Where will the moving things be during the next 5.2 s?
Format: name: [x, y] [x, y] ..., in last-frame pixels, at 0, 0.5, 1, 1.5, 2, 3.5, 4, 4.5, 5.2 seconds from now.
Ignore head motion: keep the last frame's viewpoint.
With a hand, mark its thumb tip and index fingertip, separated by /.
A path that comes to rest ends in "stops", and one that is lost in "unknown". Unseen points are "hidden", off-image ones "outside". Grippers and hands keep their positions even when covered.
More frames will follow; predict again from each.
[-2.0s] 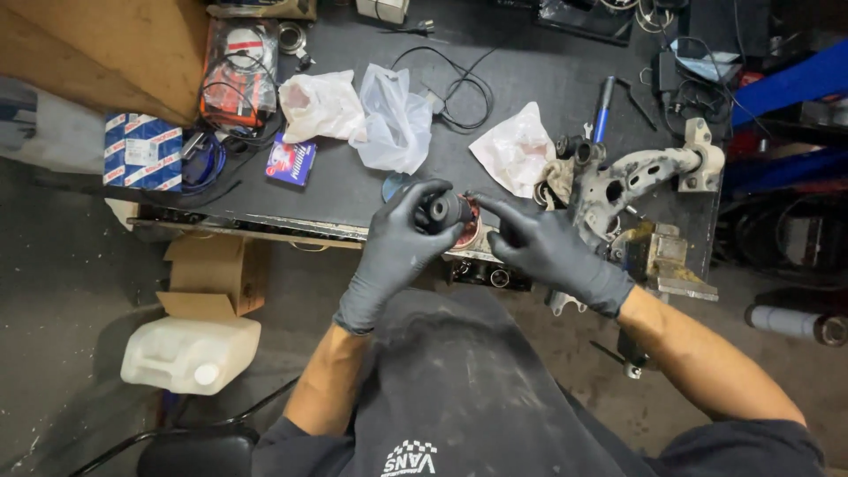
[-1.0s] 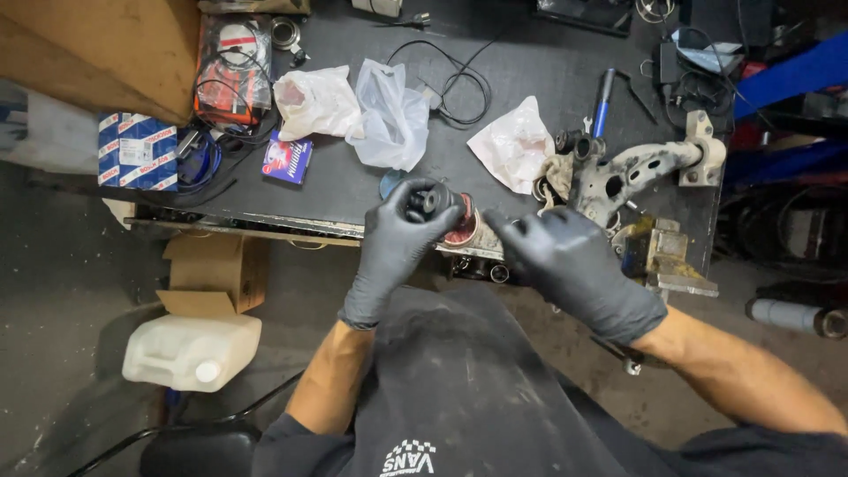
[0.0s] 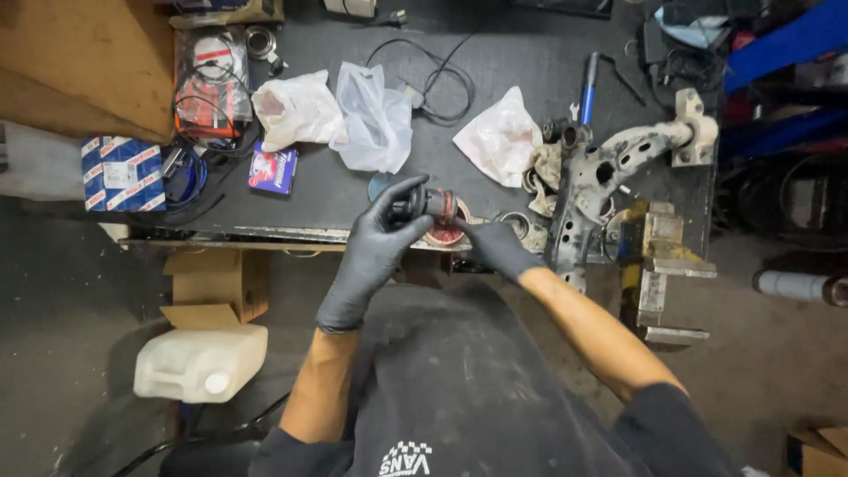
black rubber bushing: [432, 204] [420, 221] [430, 233] [437, 240] [434, 228] [431, 223] [435, 245] [421, 242] [445, 252]
left hand: [429, 220]/[419, 174] [402, 214]/[407, 181] [409, 235]/[416, 208] [412, 241]/[418, 206] [415, 234]/[419, 199] [432, 249]/[395, 202] [411, 267]/[406, 211] [385, 247]/[418, 215] [414, 255]/[425, 213]
right hand: [459, 255]/[450, 219] [461, 238]/[464, 241] [456, 234]/[448, 197] [480, 272]/[461, 227] [456, 292]/[448, 253] [464, 264]/[466, 215] [473, 249]/[491, 251] [481, 267]/[466, 258] [490, 275]/[465, 248]

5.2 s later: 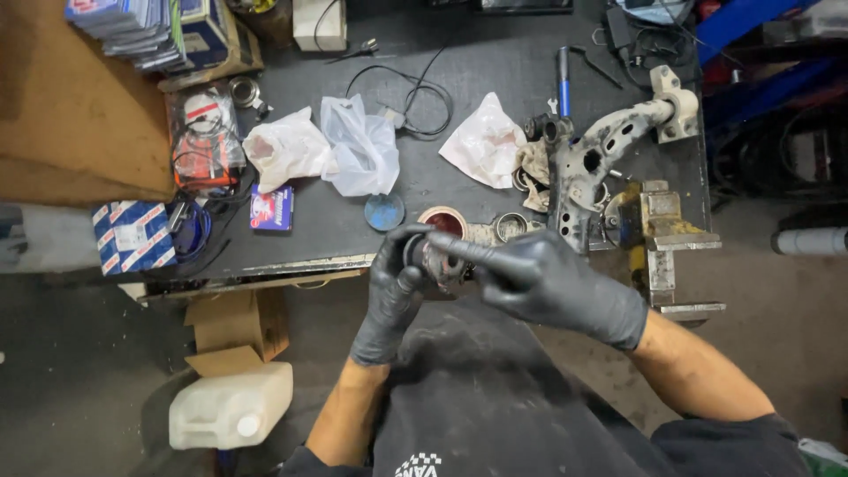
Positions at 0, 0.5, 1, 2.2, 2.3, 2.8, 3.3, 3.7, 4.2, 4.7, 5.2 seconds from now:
black rubber bushing: [439, 258] [400, 248] [374, 241] [400, 250] [405, 250] [406, 243] [417, 239] [424, 244] [428, 246] [438, 252] [458, 273]
left hand: [408, 266]/[415, 224] [413, 272]/[370, 229] [392, 263]/[338, 220] [410, 267]/[400, 224] [424, 268]/[401, 223] [434, 260]/[396, 217] [443, 256]/[402, 212] [439, 264]/[409, 211] [435, 278]/[422, 231] [451, 281]/[438, 229] [461, 307]/[456, 258]
right hand: [482, 275]/[454, 252] [451, 259]/[450, 231] [449, 255]/[460, 252] [449, 259]/[455, 254] [449, 260]/[455, 254] [474, 281]/[445, 239] [449, 284]/[430, 248] [462, 282]/[446, 236] [449, 283]/[452, 270] [465, 284]/[451, 250] [489, 299]/[468, 277]

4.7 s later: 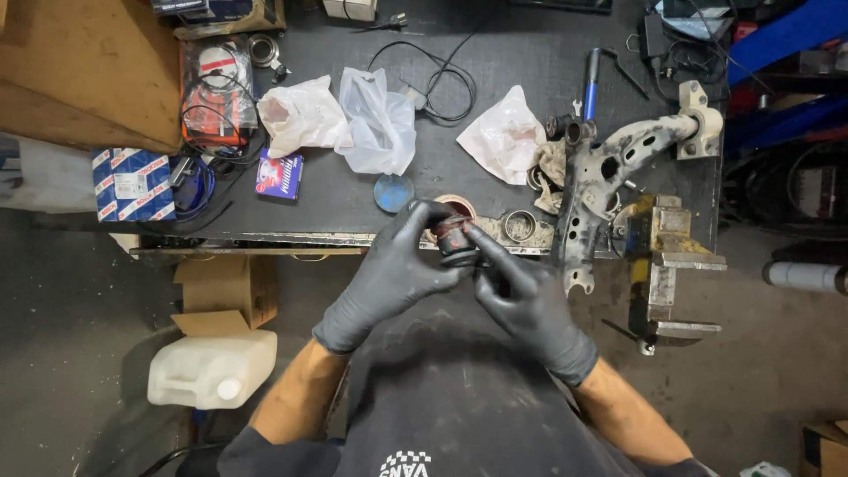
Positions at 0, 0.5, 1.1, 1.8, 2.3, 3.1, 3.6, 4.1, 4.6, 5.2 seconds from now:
black rubber bushing: [454, 240] [469, 264] [477, 268] [460, 255] [451, 250] [495, 238] [501, 195] [563, 198] [704, 213] [699, 214]
left hand: [464, 271]/[457, 216] [468, 298]/[469, 249] [482, 304]/[475, 246] [485, 284]/[460, 220] [488, 272]/[449, 229] [513, 274]/[492, 213] [498, 226]/[510, 183] [542, 239]/[557, 179] [690, 245]/[676, 184] [707, 245]/[695, 182]
right hand: [477, 276]/[468, 239] [497, 294]/[479, 269] [496, 301]/[472, 275] [479, 280]/[469, 274] [479, 266]/[464, 258] [508, 266]/[499, 237] [462, 242]/[475, 227] [528, 236]/[568, 226] [711, 220]/[688, 201] [675, 245]/[706, 221]

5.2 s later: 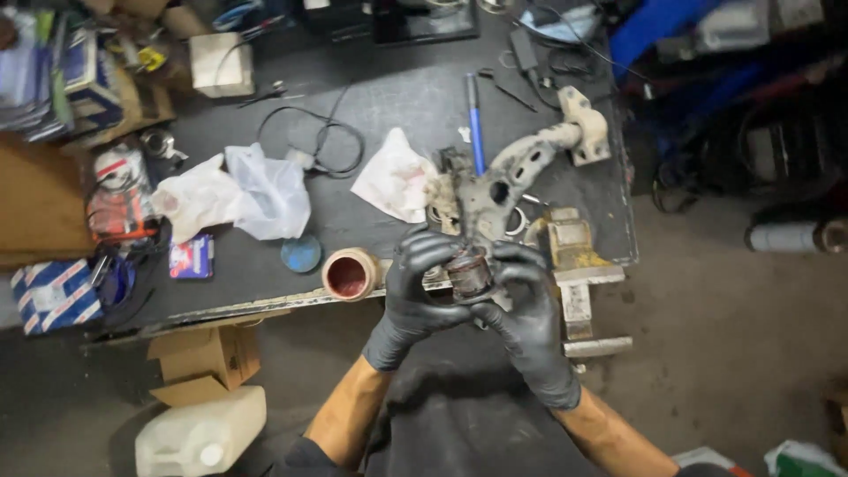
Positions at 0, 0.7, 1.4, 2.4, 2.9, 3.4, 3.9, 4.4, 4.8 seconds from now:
black rubber bushing: [469, 276] [295, 269] [345, 206] [348, 215] stops
dirty beige rag: [444, 201] [444, 201] [444, 190] [429, 179] [430, 167] [485, 212] [508, 202] [418, 102] [388, 99]
left hand: [488, 303]/[459, 244] [320, 285]/[289, 246] [357, 222]/[344, 194] [379, 183]/[392, 173] [421, 178]/[429, 174] [481, 218]/[483, 215] [517, 217]/[506, 200] [367, 180]/[340, 164] [361, 222]/[353, 201]
right hand: [469, 302]/[497, 272] [315, 286]/[322, 272] [450, 209]/[448, 193] [419, 179]/[425, 163] [401, 259]/[399, 231] [493, 222]/[504, 205] [536, 229]/[548, 204] [438, 98]/[456, 90] [504, 211]/[522, 214]

